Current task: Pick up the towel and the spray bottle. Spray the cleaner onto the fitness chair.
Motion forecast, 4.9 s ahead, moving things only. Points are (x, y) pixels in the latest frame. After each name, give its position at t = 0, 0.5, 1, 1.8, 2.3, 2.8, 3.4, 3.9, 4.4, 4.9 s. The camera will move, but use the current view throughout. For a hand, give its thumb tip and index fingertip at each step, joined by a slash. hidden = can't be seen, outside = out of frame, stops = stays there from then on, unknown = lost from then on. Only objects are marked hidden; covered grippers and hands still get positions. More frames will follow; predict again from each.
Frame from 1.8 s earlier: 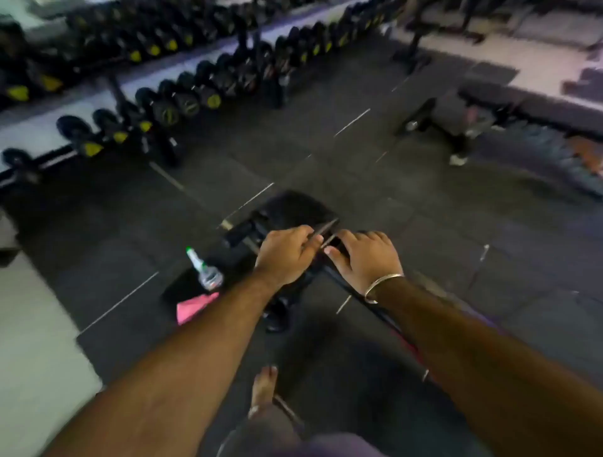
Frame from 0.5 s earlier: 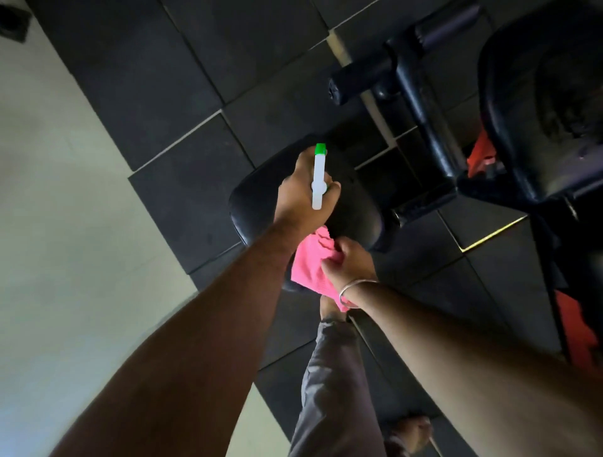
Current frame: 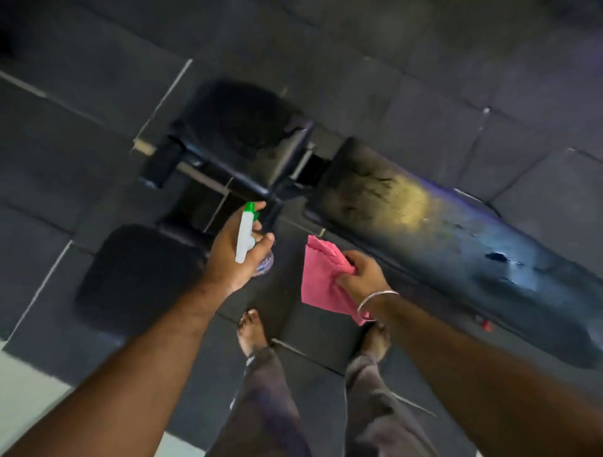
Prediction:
clear spray bottle with white and green trigger: (254, 247) (505, 250) (526, 250) (430, 273) (342, 268) (339, 240) (343, 284) (401, 230) (393, 300) (438, 258)
pink towel: (327, 278) (520, 278) (509, 277) (513, 282) (513, 282) (513, 282) (513, 282) (513, 282) (513, 282) (512, 276)
left hand: (269, 239)/(262, 210) (503, 245)/(497, 212) (528, 253)/(531, 227) (439, 229)/(430, 228) (363, 218)/(357, 230) (366, 195)/(358, 203) (379, 240)/(368, 250) (442, 197)/(427, 209) (435, 272)/(421, 281) (488, 243)/(471, 246)
right hand: (340, 281)/(333, 268) (519, 282)/(529, 266) (516, 284)/(545, 272) (429, 268)/(424, 239) (388, 247)/(377, 218) (392, 251)/(381, 221) (413, 263)/(405, 244) (447, 289)/(438, 260) (461, 298)/(450, 271) (491, 302)/(503, 279)

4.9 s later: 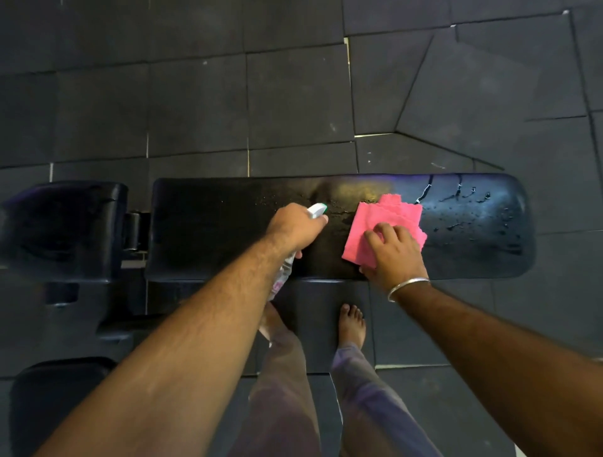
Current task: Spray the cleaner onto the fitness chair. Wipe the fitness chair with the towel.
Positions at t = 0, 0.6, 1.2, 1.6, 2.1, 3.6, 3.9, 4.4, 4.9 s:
clear spray bottle with white and green trigger: (291, 256) (387, 192) (391, 194) stops
pink towel: (382, 229) (425, 251) (344, 300) (170, 259) (174, 243) (193, 191) (216, 248) (263, 260) (314, 206)
left hand: (324, 217)/(312, 228) (414, 163)/(400, 139) (346, 280)/(350, 252) (169, 258)/(156, 248) (214, 237)/(183, 217) (222, 176)/(208, 162) (240, 269)/(244, 238) (289, 279)/(290, 249) (342, 218)/(336, 187)
right hand: (366, 272)/(371, 239) (431, 259)/(428, 256) (356, 272)/(346, 270) (259, 233)/(267, 232) (260, 256)/(265, 220) (298, 252)/(307, 219) (306, 248)/(318, 217) (321, 256)/(335, 229) (369, 268)/(388, 242)

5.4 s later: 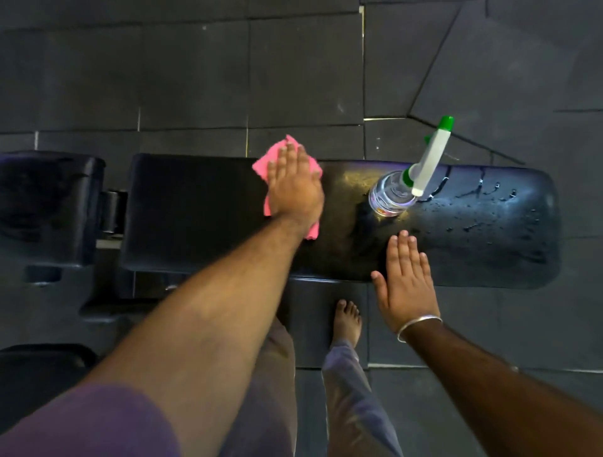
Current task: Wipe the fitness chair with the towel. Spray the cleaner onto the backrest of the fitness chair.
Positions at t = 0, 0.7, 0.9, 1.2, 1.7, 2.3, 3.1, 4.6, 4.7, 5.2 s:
clear spray bottle with white and green trigger: (403, 184) (403, 184) (403, 184) (399, 180) (201, 257) (120, 258) (51, 197) (105, 162) (152, 160) (259, 167)
pink towel: (287, 184) (307, 195) (332, 214) (323, 233) (303, 221) (303, 221) (303, 221) (303, 221) (303, 221) (319, 233)
left hand: (314, 169)/(297, 144) (330, 187)/(317, 157) (357, 231)/(356, 192) (309, 252)/(301, 210) (104, 254)/(82, 242) (41, 281)/(32, 256) outside (165, 202)/(135, 170) (185, 190)/(160, 165) (284, 200)/(250, 163)
right hand: (378, 272)/(396, 240) (385, 253)/(406, 227) (387, 227)/(436, 194) (396, 174)/(423, 130) (152, 252)/(144, 237) (48, 251)/(70, 246) outside (73, 145)/(60, 119) (96, 145)/(90, 108) (327, 234)/(366, 220)

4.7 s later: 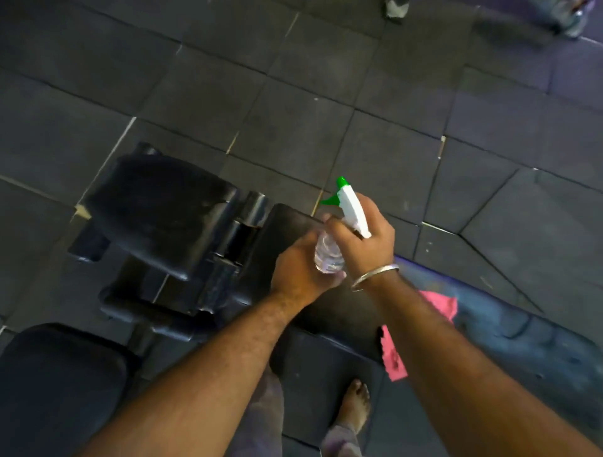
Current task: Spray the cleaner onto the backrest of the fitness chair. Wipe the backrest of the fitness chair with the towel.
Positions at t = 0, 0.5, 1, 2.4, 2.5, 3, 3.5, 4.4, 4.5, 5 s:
clear spray bottle with white and green trigger: (337, 236) (391, 260) (387, 276) stops
pink towel: (419, 328) (413, 330) (405, 344) (151, 233) (142, 237) (156, 230) (189, 190) (199, 229) (210, 198) (177, 246)
left hand: (349, 266)/(329, 235) (408, 297)/(389, 256) (384, 311)/(358, 280) (176, 238)/(161, 215) (162, 242)/(149, 217) (170, 240)/(167, 209) (206, 195)/(207, 172) (211, 239)/(227, 208) (224, 200)/(229, 167) (157, 257)/(171, 224)
right hand: (327, 221)/(340, 196) (428, 337)/(458, 336) (413, 344)/(416, 338) (237, 247)/(254, 222) (237, 247)/(253, 222) (240, 247)/(256, 220) stops

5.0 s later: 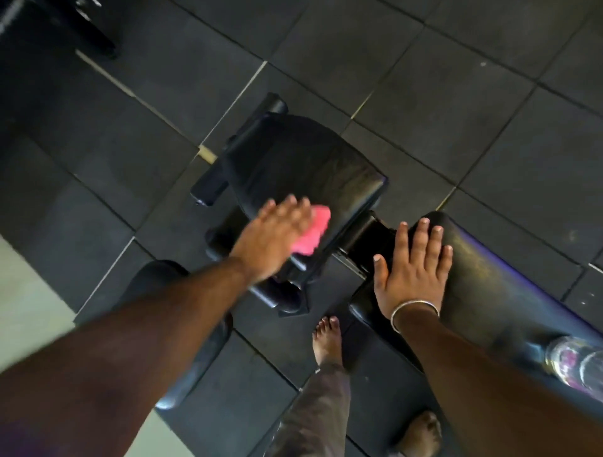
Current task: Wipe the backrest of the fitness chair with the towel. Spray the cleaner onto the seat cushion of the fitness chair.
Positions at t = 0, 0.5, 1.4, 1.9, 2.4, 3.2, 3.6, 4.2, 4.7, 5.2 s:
clear spray bottle with white and green trigger: (578, 365) (578, 365) (578, 365) (578, 365) outside outside outside outside outside outside
pink towel: (303, 229) (296, 230) (311, 230) (469, 311) (467, 344) (477, 354) stops
left hand: (284, 237)/(306, 205) (305, 247)/(299, 211) (318, 235)/(323, 214) (502, 345)/(513, 305) (562, 403)/(572, 345) outside outside outside outside outside
right hand: (383, 255)/(413, 225) (385, 253)/(414, 225) (389, 255)/(414, 228) (522, 395)/(519, 421) outside outside outside outside outside outside

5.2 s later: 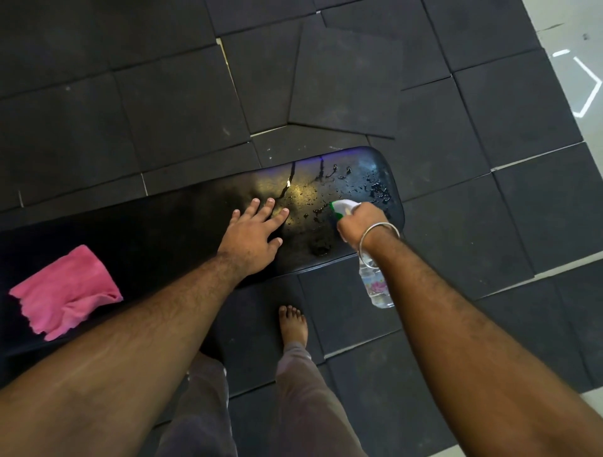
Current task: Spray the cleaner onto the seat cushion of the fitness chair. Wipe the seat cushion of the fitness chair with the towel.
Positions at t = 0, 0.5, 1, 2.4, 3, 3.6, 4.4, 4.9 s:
clear spray bottle with white and green trigger: (368, 262) (381, 220) (313, 230) (44, 230) (49, 233) stops
pink towel: (66, 292) (66, 292) (66, 292) (67, 299) (170, 261) (278, 243) (364, 219) (378, 216)
left hand: (280, 237)/(284, 205) (280, 238)/(284, 206) (252, 249)/(240, 214) (82, 249)/(42, 229) (126, 274)/(55, 254) (224, 224)/(205, 195) (233, 230)/(209, 199) (231, 230)/(207, 199)
right hand: (345, 225)/(348, 219) (359, 183)/(358, 177) (282, 200)/(281, 190) (92, 275)/(103, 270) (194, 246)/(197, 242) (252, 263)/(267, 225) (378, 201)/(394, 186) (400, 187)/(415, 184)

